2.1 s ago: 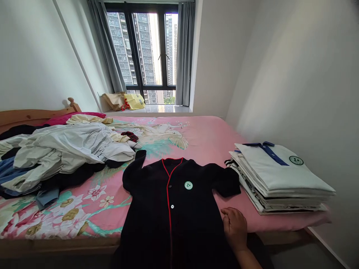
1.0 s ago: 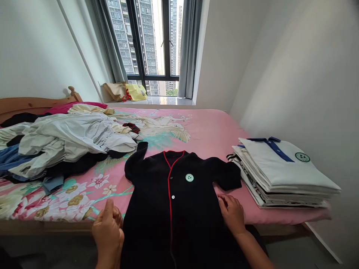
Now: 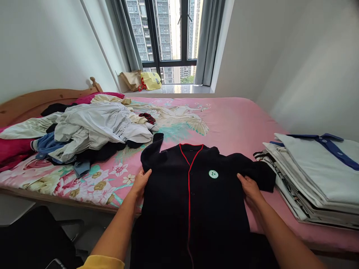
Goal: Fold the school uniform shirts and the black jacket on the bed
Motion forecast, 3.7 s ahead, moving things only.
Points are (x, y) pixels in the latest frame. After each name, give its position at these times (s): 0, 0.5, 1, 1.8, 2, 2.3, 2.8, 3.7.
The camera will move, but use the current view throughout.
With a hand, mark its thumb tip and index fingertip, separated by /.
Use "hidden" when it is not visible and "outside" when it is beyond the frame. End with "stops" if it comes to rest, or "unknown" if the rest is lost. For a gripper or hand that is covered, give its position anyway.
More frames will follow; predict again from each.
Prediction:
black jacket with red trim: (192, 200) (192, 206) (195, 207) (194, 207) (194, 208) (194, 213) (194, 210) (195, 207)
left hand: (154, 169)/(153, 166) (156, 185)/(157, 186) (153, 211)/(152, 214) (151, 237)/(155, 237) (152, 251)/(155, 245) (150, 257)/(155, 245) (155, 255)/(158, 243) (153, 260)/(152, 256)
right hand: (236, 174)/(237, 177) (234, 190)/(233, 191) (246, 235)/(241, 233) outside/(235, 254) outside/(235, 260) outside/(241, 265) outside/(236, 255) outside/(237, 263)

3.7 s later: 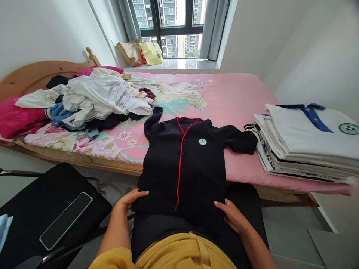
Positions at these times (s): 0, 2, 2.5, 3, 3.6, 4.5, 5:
black jacket with red trim: (184, 163) hidden hidden (191, 135) stops

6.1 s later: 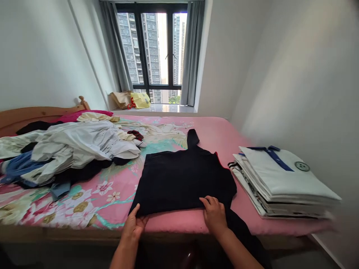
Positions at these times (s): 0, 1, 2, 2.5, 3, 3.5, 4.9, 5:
left hand: (141, 204)/(139, 199) (150, 197)/(148, 191) (158, 185)/(155, 179) (167, 181)/(164, 171) (166, 181)/(164, 171) (165, 182)/(164, 171) (159, 152)/(159, 153) (160, 150)/(158, 152)
right hand: (209, 207)/(201, 199) (234, 179)/(232, 175) (207, 173)/(208, 166) (200, 164)/(201, 159) (210, 146)/(210, 147) (201, 149)/(201, 147) (206, 162)/(209, 157) (206, 162)/(209, 157)

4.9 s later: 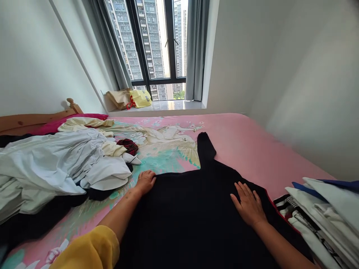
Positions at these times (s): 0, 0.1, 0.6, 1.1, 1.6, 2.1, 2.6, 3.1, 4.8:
black jacket with red trim: (199, 220) (199, 219) (202, 222) (202, 222) (202, 222) (202, 222) (202, 222) (202, 222) (199, 230)
left hand: (156, 177)/(157, 176) (157, 174)/(155, 175) (169, 177)/(172, 174) (198, 186)/(196, 172) (169, 214)/(171, 195) (190, 262)/(185, 225) outside outside unknown
right hand: (232, 195)/(236, 184) (233, 195)/(236, 184) (232, 195)/(236, 183) (233, 195)/(235, 183) (233, 196)/(236, 185) (234, 197)/(237, 187) (234, 241)/(236, 218) outside unknown

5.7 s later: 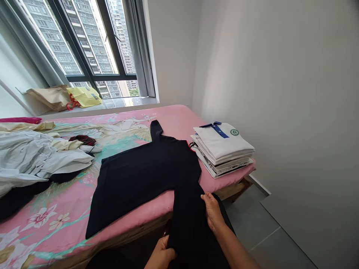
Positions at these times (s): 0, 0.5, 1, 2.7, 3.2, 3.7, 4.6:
black jacket with red trim: (151, 173) (151, 173) (154, 176) hidden (153, 175) (151, 165) (153, 168)
left hand: (181, 259)/(181, 252) (180, 249)/(187, 251) unknown
right hand: (199, 194)/(200, 197) (198, 186)/(200, 191) (197, 181)/(199, 186) unknown

